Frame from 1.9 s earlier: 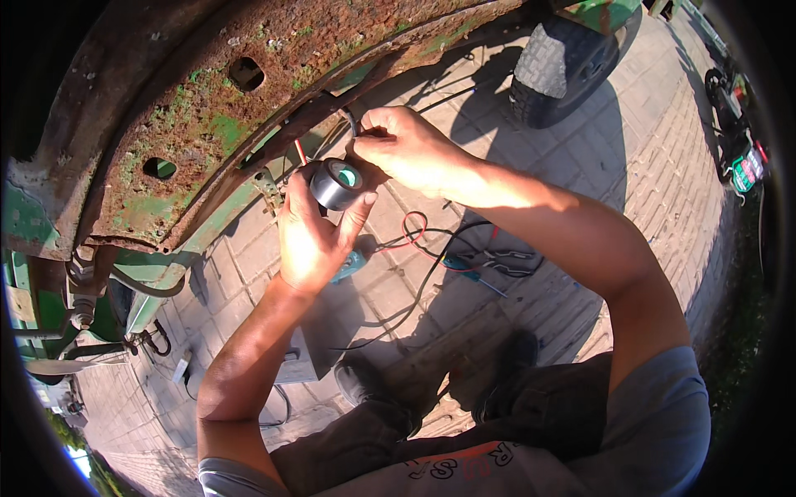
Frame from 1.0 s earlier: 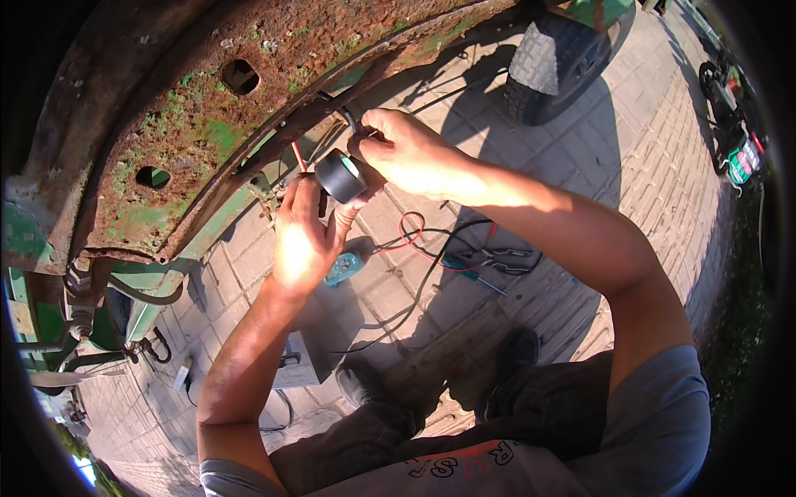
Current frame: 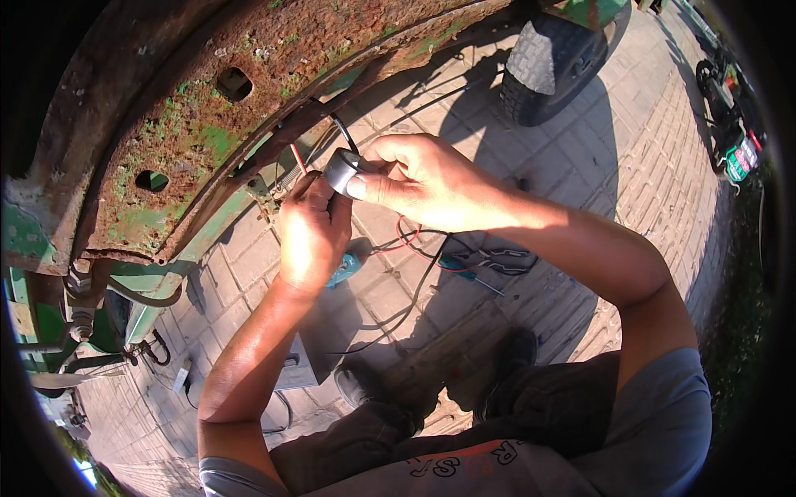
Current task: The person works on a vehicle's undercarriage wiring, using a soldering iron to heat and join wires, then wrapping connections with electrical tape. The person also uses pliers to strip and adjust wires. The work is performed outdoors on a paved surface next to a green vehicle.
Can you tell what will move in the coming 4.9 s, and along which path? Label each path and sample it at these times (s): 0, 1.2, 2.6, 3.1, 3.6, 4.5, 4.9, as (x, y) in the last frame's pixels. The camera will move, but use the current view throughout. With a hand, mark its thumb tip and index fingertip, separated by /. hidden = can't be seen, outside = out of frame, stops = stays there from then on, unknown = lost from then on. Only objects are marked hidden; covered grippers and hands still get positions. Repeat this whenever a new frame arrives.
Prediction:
black electrical tape roll: (345, 171) (332, 165) (336, 209) (305, 162) (365, 190) (361, 192) (323, 156)
left hand: (349, 186)/(344, 182) (357, 186)/(348, 194) (382, 218)/(335, 187) (331, 158)/(325, 170) (345, 179)/(334, 170) (369, 208)/(339, 182) (329, 175)/(330, 193)
right hand: (357, 188)/(362, 181) (347, 167)/(349, 161) (335, 190)/(367, 187) (337, 150)/(351, 159) (350, 154)/(362, 157) (360, 144)/(368, 152) (352, 152)/(357, 159)

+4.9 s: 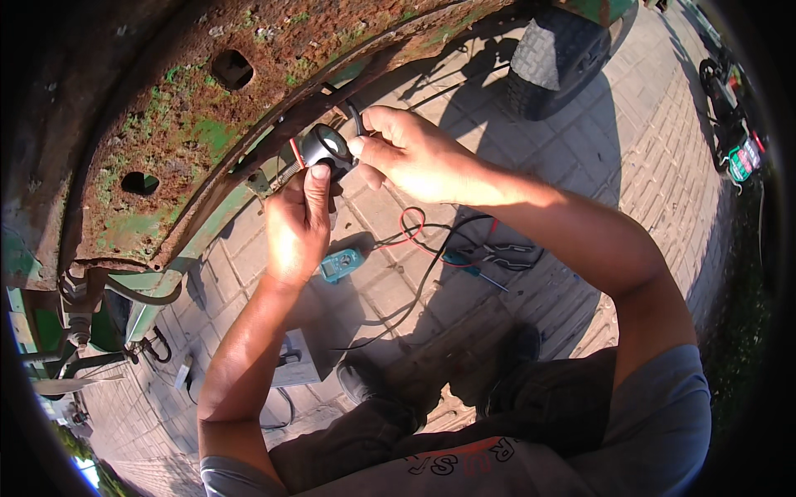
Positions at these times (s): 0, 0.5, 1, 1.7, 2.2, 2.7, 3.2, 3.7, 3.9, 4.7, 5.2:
black electrical tape roll: (326, 150) (378, 173) (379, 221) (418, 282) (435, 308) stops
clear plastic connector with red and black wires: (335, 203) (341, 210) (341, 202) (340, 190) (344, 215) (340, 207) (305, 197) (334, 208) (335, 200) (354, 185) (348, 177)
black cable with grey plug: (475, 217) (475, 217) (475, 217) (475, 217) (475, 217) (475, 217) (475, 217) (529, 181) (533, 180) (399, 216) (365, 214)
left hand: (332, 170)/(332, 188) (341, 151)/(344, 168) (352, 140)/(363, 165) (306, 156)/(323, 177) (264, 154)/(279, 145) (292, 193)/(311, 166) (305, 179)/(309, 188) (318, 202)/(344, 181) (303, 183)/(349, 183) (329, 146)/(361, 159) (312, 139)/(352, 148)
right hand: (356, 146)/(361, 153) (367, 201)/(365, 164) (369, 258)/(380, 221) (453, 315)/(440, 292) (333, 199)/(329, 200) (346, 174)/(328, 205) (450, 184)/(457, 193) (517, 188)/(531, 202) (512, 185)/(525, 195) (395, 225)/(404, 231) (372, 199)/(375, 209)

